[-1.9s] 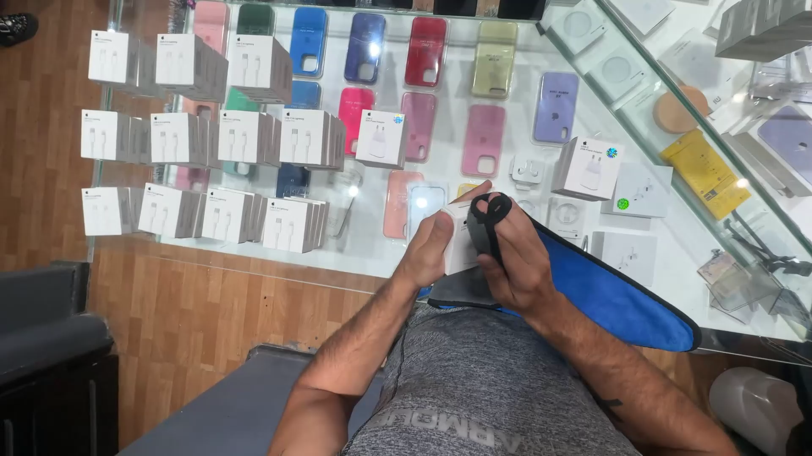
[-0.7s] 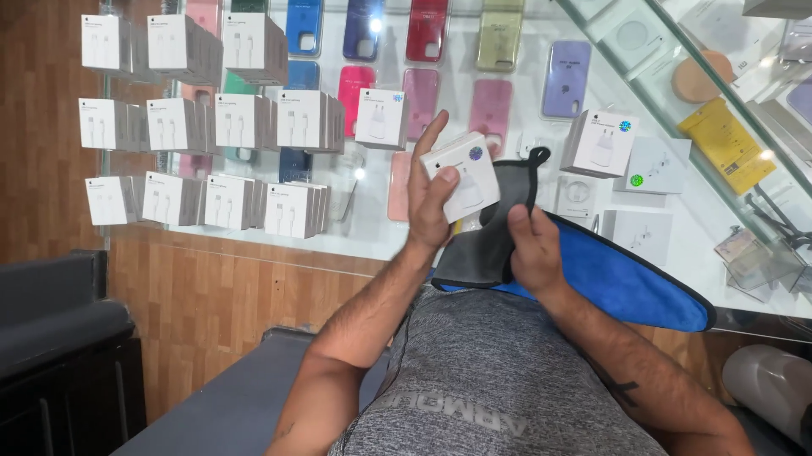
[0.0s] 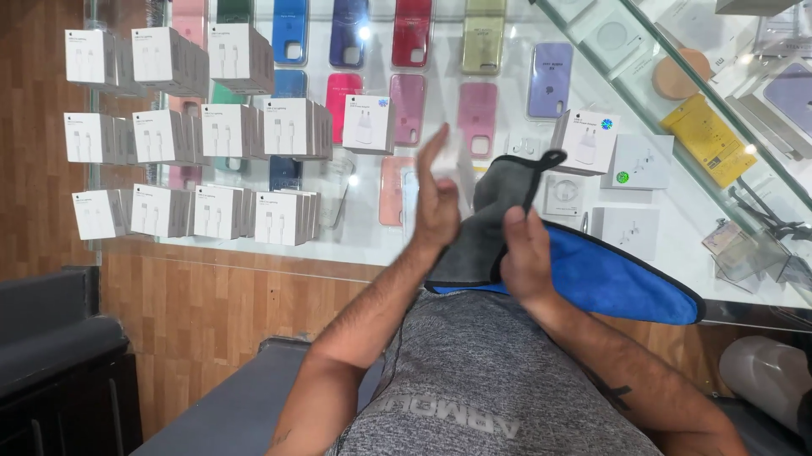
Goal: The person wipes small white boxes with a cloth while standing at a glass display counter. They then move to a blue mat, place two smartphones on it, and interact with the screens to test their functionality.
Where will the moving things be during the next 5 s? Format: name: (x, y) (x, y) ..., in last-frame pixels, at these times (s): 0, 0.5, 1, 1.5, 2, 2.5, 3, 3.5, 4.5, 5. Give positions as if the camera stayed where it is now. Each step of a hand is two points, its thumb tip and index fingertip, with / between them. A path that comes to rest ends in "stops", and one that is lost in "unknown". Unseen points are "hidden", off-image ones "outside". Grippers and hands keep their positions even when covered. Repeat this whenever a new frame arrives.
blue and grey microfiber cloth: (552, 256) (526, 253) (530, 254) (548, 262) (560, 253) (571, 255) (562, 274) (549, 256) (547, 274) (501, 260)
white power adapter box: (454, 177) (416, 213) (374, 210) (360, 110) (359, 119) stops
white power adapter box: (590, 141) (590, 141) (590, 141) (590, 141) (590, 141) (592, 139) (487, 194) (411, 194) (453, 201) (455, 202)
left hand: (445, 191)/(441, 131) (412, 205)/(393, 181) (405, 220)/(345, 184) (387, 131)/(322, 95) (419, 164)/(360, 130) (528, 266)/(525, 247) (446, 178)/(490, 155) (369, 177)/(404, 148) (400, 221)/(465, 149) (429, 240)/(463, 156)
right hand: (526, 213)/(503, 197) (491, 220)/(484, 205) (481, 225)/(474, 204) (488, 230)/(477, 206) (483, 234)/(480, 206) (559, 171)/(615, 98) (469, 254)/(499, 160) (481, 227)/(483, 219) (461, 254)/(461, 230) (478, 228)/(472, 205)

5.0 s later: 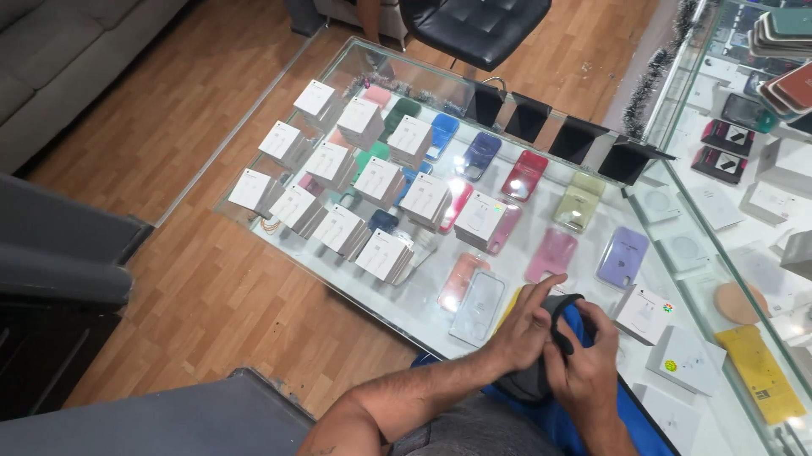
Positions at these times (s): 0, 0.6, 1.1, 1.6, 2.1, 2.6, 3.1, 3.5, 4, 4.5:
blue and grey microfiber cloth: (571, 367) (564, 363) (573, 362) (566, 366) (577, 371) (607, 405) (611, 407) (582, 392) (552, 387) (571, 402)
white power adapter box: (555, 302) (559, 303) (564, 310) (552, 324) (563, 325) (549, 318) (574, 318) (563, 317) (494, 307) (440, 282)
left hand: (534, 316)/(562, 275) (540, 313)/(569, 279) (555, 321)/(580, 286) (552, 301)/(577, 290) (569, 316)/(576, 296) (557, 312)/(563, 294) (590, 334)/(585, 295) (562, 314)/(559, 295) (519, 331)/(473, 277) (463, 296)/(430, 261)
right hand: (552, 335)/(555, 314) (552, 344)/(561, 314) (563, 343)/(568, 319) (590, 344)/(591, 317) (615, 347)/(601, 329) (586, 349)/(573, 346) (606, 339)/(581, 332) (601, 342)/(586, 325) (560, 347)/(560, 337) (585, 363)/(585, 358)

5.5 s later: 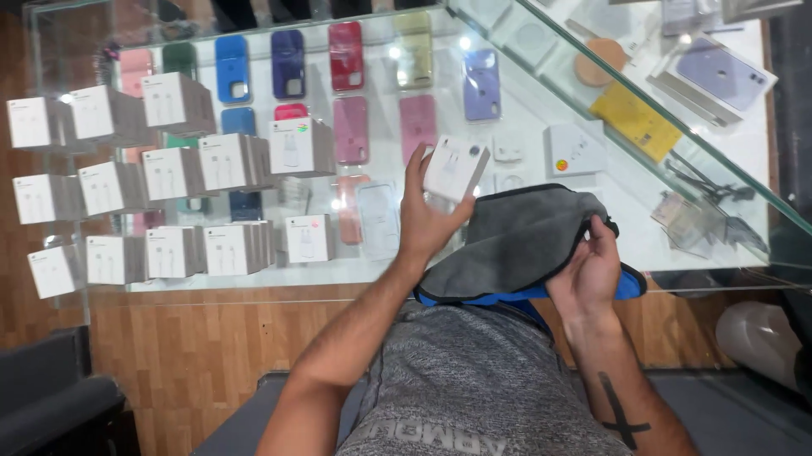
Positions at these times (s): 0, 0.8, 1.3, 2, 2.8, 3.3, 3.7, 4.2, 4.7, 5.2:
blue and grey microfiber cloth: (527, 247) (460, 260) (433, 254) (439, 231) (406, 267) (410, 266) (428, 234) (413, 250) (462, 234) (481, 253)
white power adapter box: (455, 170) (409, 223) (411, 220) (411, 226) (372, 204) (367, 205) (363, 206) (370, 211) (390, 187) (417, 187)
left hand: (475, 201)/(422, 143) (387, 221)/(390, 193) (385, 204)/(403, 188) (378, 203)/(394, 177) (325, 241)/(374, 161) (340, 233)/(381, 169) (316, 205)/(359, 166) (320, 204)/(363, 162) (404, 194)/(392, 157) (441, 200)/(415, 144)
right hand: (593, 219)/(572, 206) (442, 205)/(433, 210) (430, 235)/(432, 194) (428, 223)/(439, 196) (393, 252)/(380, 221) (399, 236)/(396, 193) (423, 237)/(419, 224) (404, 235)/(406, 196) (462, 211)/(461, 178) (470, 195)/(449, 190)

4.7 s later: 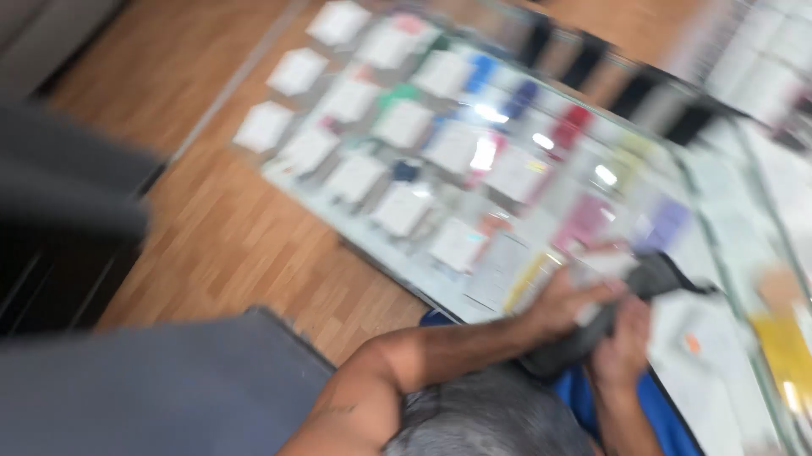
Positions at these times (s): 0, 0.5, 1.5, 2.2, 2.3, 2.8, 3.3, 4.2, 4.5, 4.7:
blue and grey microfiber cloth: (590, 342) (626, 377) (567, 361) (608, 366) (610, 368) (604, 377) (615, 395) (599, 385) (645, 381) (635, 373)
white power adapter box: (600, 270) (643, 291) (570, 280) (460, 242) stops
white power adapter box: hidden hidden hidden hidden hidden hidden hidden outside (747, 295) (624, 303)
left hand: (617, 285)/(620, 249) (661, 317)/(663, 258) (582, 311)/(557, 253) (473, 260)/(442, 226) (474, 261)/(444, 225) (481, 284)/(442, 248) outside outside (723, 315)/(733, 221) (614, 307)/(611, 242)
right hand: (605, 324)/(627, 300) (652, 324)/(628, 304) (579, 324)/(583, 309) (687, 347)/(693, 336) (684, 349)/(685, 342) (665, 356)/(672, 348) (678, 399)/(659, 392) (667, 420)/(645, 405) (725, 402)/(721, 385) (693, 373)/(691, 347)

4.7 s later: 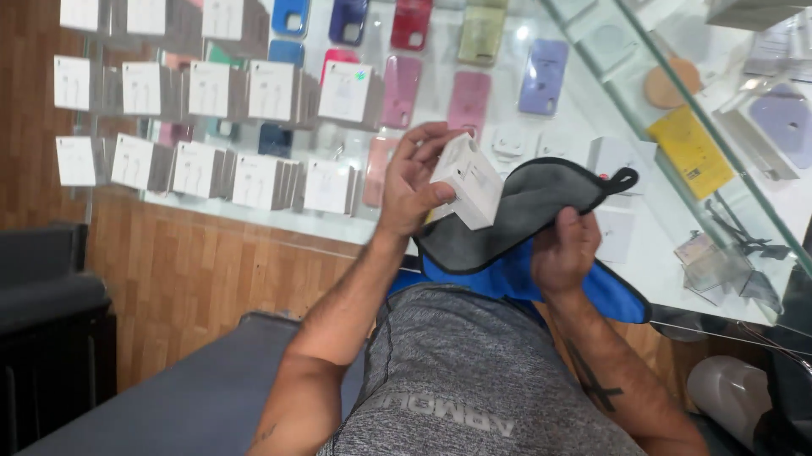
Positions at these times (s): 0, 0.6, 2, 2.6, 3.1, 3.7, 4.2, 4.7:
blue and grey microfiber cloth: (527, 234) (506, 265) (454, 245) (494, 256) (496, 257) (491, 252) (477, 247) (448, 245)
white power adapter box: (467, 181) (430, 180) hidden (412, 173) (418, 195) (420, 194) (438, 188) (428, 206)
left hand: (450, 192)/(440, 124) (387, 184)/(440, 134) (352, 202)/(415, 141) (353, 166)/(417, 113) (369, 154)/(419, 120) (368, 143)/(412, 117) (380, 147)/(433, 150) (428, 211)/(432, 199)
right hand: (571, 210)/(565, 186) (432, 234)/(425, 198) (430, 219)/(419, 186) (415, 243)/(406, 204) (431, 224)/(424, 185) (446, 204)/(454, 153) (464, 184)/(457, 166) (471, 191)/(468, 160)

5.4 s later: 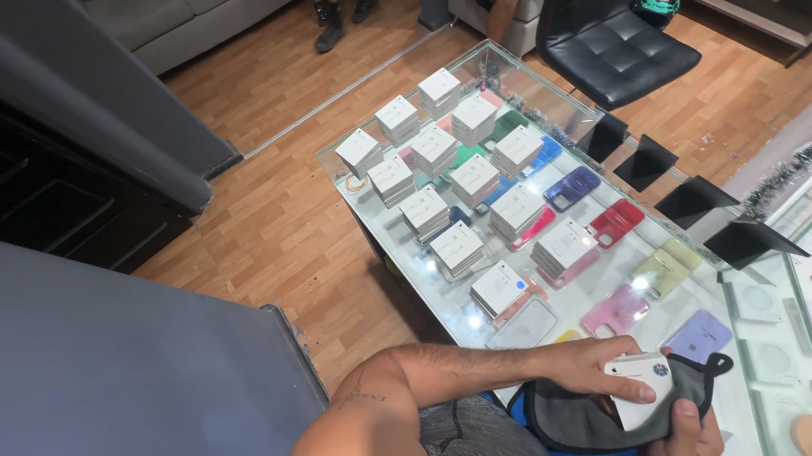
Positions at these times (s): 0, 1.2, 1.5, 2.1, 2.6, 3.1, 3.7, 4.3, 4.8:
blue and grey microfiber cloth: (596, 418) (596, 415) (641, 434) (619, 437) (597, 436) (602, 446) (598, 440) (595, 439) (610, 452)
white power adapter box: (639, 388) (658, 363) (651, 386) (603, 355) (507, 279) (512, 282) (509, 284) (506, 285) (523, 285)
left hand: (646, 394)/(633, 374) (659, 379)/(640, 346) (649, 402)/(635, 362) (620, 373)/(597, 327) (515, 301)/(498, 246) (514, 303)/(506, 251) (512, 311)/(505, 253) (508, 309)/(502, 252) (527, 318)/(504, 265)
right hand: (685, 403)/(673, 360) (679, 410)/(669, 363) (737, 417)/(700, 365) (622, 392)/(620, 385) (614, 411)/(604, 397) (620, 421)/(615, 404) (617, 413)/(610, 402) (613, 412)/(607, 402) (612, 411)/(605, 406)

